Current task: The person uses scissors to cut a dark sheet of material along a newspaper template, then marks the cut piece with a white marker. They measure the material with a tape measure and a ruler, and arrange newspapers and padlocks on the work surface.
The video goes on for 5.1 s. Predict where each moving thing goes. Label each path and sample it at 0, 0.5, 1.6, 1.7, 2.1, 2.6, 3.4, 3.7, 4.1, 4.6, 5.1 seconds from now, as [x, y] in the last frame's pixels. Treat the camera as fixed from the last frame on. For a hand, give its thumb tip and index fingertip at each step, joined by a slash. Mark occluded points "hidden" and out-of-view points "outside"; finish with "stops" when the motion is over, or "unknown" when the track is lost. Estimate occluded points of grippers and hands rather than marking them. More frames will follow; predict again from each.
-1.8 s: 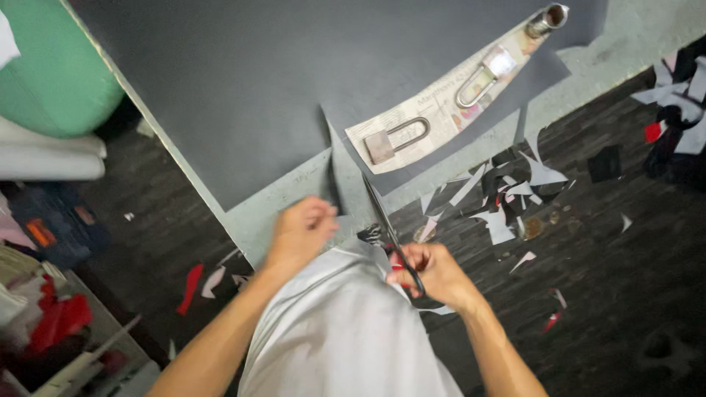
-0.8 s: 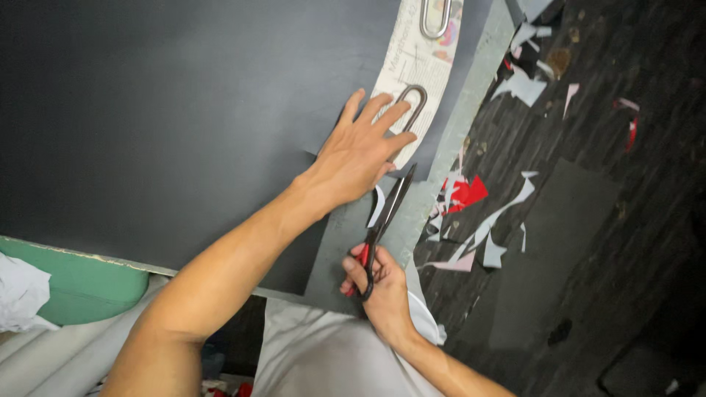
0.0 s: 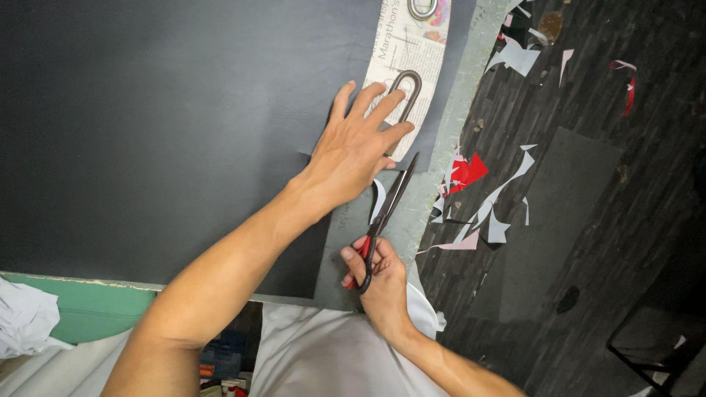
black scissors with red handle: [378, 225] [383, 218] [394, 204] [392, 203] [395, 193] [400, 181] [415, 144] [417, 143] [423, 130] [432, 126] [438, 104]
left hand: [391, 165]/[411, 126] [389, 172]/[408, 134] [378, 179]/[394, 140] [375, 180]/[392, 141] [368, 186]/[385, 147] [366, 189]/[382, 151] [358, 185]/[380, 149] [356, 189]/[377, 152] [354, 193]/[377, 156] [355, 200]/[379, 164] [352, 199]/[376, 162]
right hand: [345, 251]/[353, 248] [350, 246]/[356, 244] [365, 232]/[373, 228] [363, 234]/[372, 229] [365, 224]/[373, 220] [372, 212]/[381, 209] [383, 176]/[390, 177] [386, 178]/[394, 178] [392, 167]/[401, 167] [400, 158]/[411, 161] [404, 139]/[414, 143]

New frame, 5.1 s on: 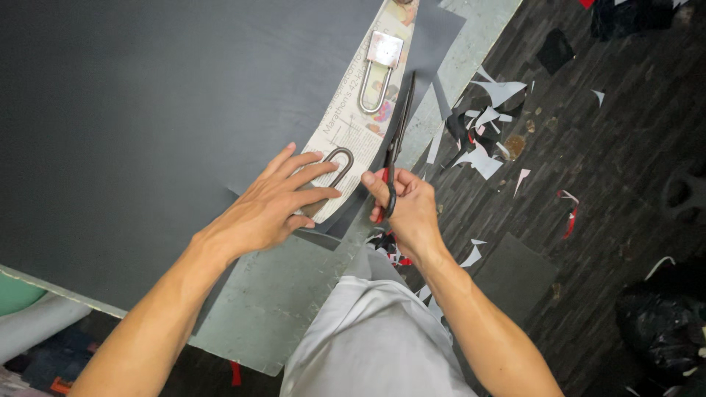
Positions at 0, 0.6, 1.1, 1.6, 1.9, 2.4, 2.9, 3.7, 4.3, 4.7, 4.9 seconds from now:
black scissors with red handle: [396, 150] [395, 145] [405, 134] [414, 122] [419, 115] [431, 96] [435, 74] [425, 30] outside outside outside
left hand: [311, 230]/[340, 195] [347, 82]/[332, 13] [398, 14]/outside [398, 9]/outside outside [406, 1]/outside [406, 7]/outside [394, 28]/outside outside outside outside
right hand: [365, 177]/[372, 182] [363, 182]/[373, 182] [375, 179]/[384, 175] [385, 166]/[394, 163] [389, 161]/[399, 158] [401, 142]/[411, 141] [405, 123]/[417, 124] [403, 88]/[415, 89] outside outside outside

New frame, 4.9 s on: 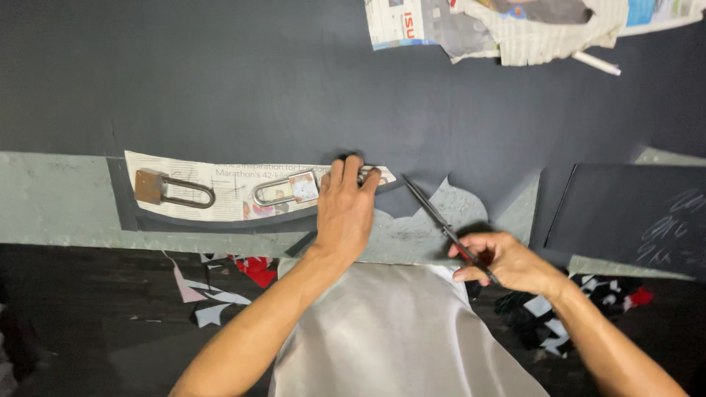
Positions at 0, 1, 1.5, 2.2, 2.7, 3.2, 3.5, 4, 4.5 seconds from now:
black scissors with red handle: [450, 234] [441, 221] [429, 209] [422, 191] [424, 190] [469, 130] [471, 122] stops
left hand: [364, 199]/[375, 170] [377, 193]/[387, 169] [378, 195]/[385, 173] [377, 194]/[386, 168] [375, 189]/[380, 153] [378, 163]/[349, 142] [381, 159]/[349, 141] stops
right hand: [455, 278]/[451, 260] [437, 267]/[441, 252] [421, 254]/[427, 241] [414, 236]/[419, 227] [422, 232]/[423, 224] [494, 172]/[489, 157] [503, 157]/[497, 140] stops

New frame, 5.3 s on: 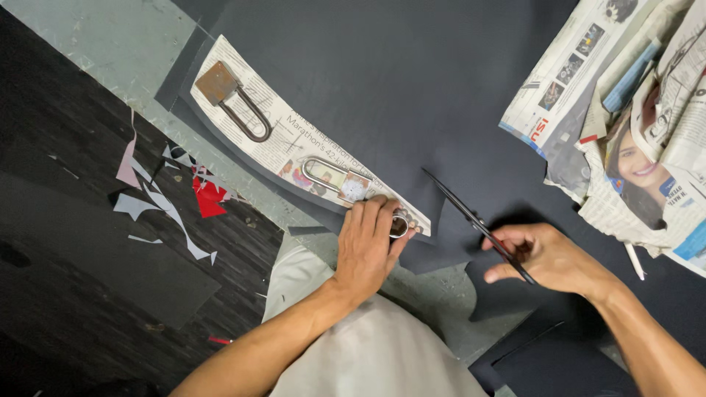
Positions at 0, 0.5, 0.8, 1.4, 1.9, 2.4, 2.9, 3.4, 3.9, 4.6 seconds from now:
black scissors with red handle: [480, 226] [461, 207] [457, 198] [415, 172] [372, 131] [327, 103] [280, 63] [321, 104] [258, 101] [426, 127]
short dark scrap strip: [179, 68] [179, 68] [179, 68] [179, 68] [179, 68] [179, 68] [179, 68] [179, 68] [175, 118] [44, 120]
left hand: [410, 230]/[396, 199] [410, 230]/[395, 199] [409, 230]/[394, 198] [407, 232]/[391, 201] [405, 233]/[390, 200] [401, 234]/[386, 202] [403, 237]/[386, 204] [305, 219]/[291, 191] [175, 130]/[152, 117] [109, 165]/[84, 146]
right hand: [486, 276]/[487, 253] [469, 259]/[472, 236] [458, 249]/[463, 227] [416, 216]/[423, 201] [375, 182]/[390, 166] [323, 149]/[346, 141] [278, 118]/[300, 110] [329, 163]/[342, 146] [272, 154]/[288, 135] [418, 194]/[435, 164]

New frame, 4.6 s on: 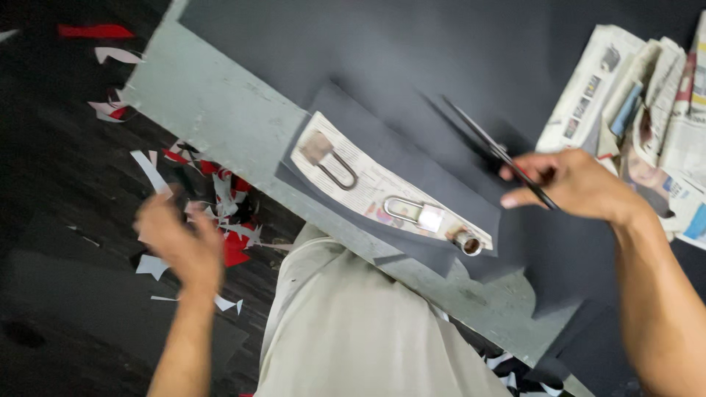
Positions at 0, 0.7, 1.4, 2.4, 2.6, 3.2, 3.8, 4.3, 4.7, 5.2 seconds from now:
black scissors with red handle: [500, 153] [545, 277] [544, 292] [534, 280] [541, 277] [548, 266] [542, 276] [531, 294] [518, 285] [516, 278]
rusty brown padlock: [325, 158] [325, 158] [325, 158] [325, 158] [325, 158] [325, 158] [338, 147] [344, 141] [339, 139] [337, 138]
round metal socket weight: [468, 243] [468, 243] [468, 243] [468, 243] [468, 243] [461, 245] [454, 247] [455, 252] stops
long dark scrap strip: [375, 232] [375, 232] [416, 232] [444, 225] [451, 239] [480, 233] stops
left hand: [203, 213]/[185, 196] [463, 271]/[463, 249] [486, 296]/[483, 293] [484, 272]/[487, 264] [496, 296]/[480, 277] [467, 241]/[478, 227] [466, 279]/[472, 263] [469, 286]/[472, 272] [462, 275]/[473, 257] [455, 278]/[469, 259]
right hand: [504, 205]/[505, 181] [557, 318]/[547, 300] [575, 338]/[558, 319] [560, 329]/[541, 305] [562, 322]/[547, 302] [564, 307]/[549, 287] [560, 315]/[548, 296] [552, 339]/[537, 315] [527, 325]/[518, 303] [524, 320]/[519, 299]

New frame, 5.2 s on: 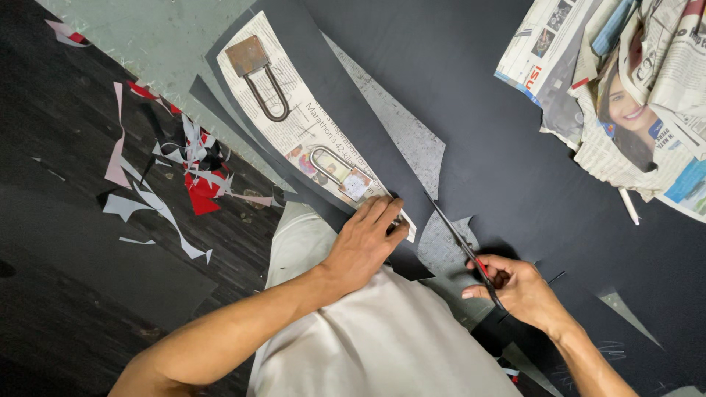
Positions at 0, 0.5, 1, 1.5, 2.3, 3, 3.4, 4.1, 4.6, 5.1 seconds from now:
black scissors with red handle: [468, 251] [464, 251] [451, 233] [443, 219] [432, 203] [409, 175] [408, 170] [393, 155] [386, 142] [375, 132]
right hand: [465, 296]/[468, 274] [457, 293]/[465, 271] [445, 282]/[456, 261] [436, 267]/[452, 247] [421, 244]/[434, 227] [406, 222]/[419, 203] [401, 212]/[414, 199] [385, 193]/[401, 183] [376, 179]/[387, 169] [363, 165]/[375, 157]

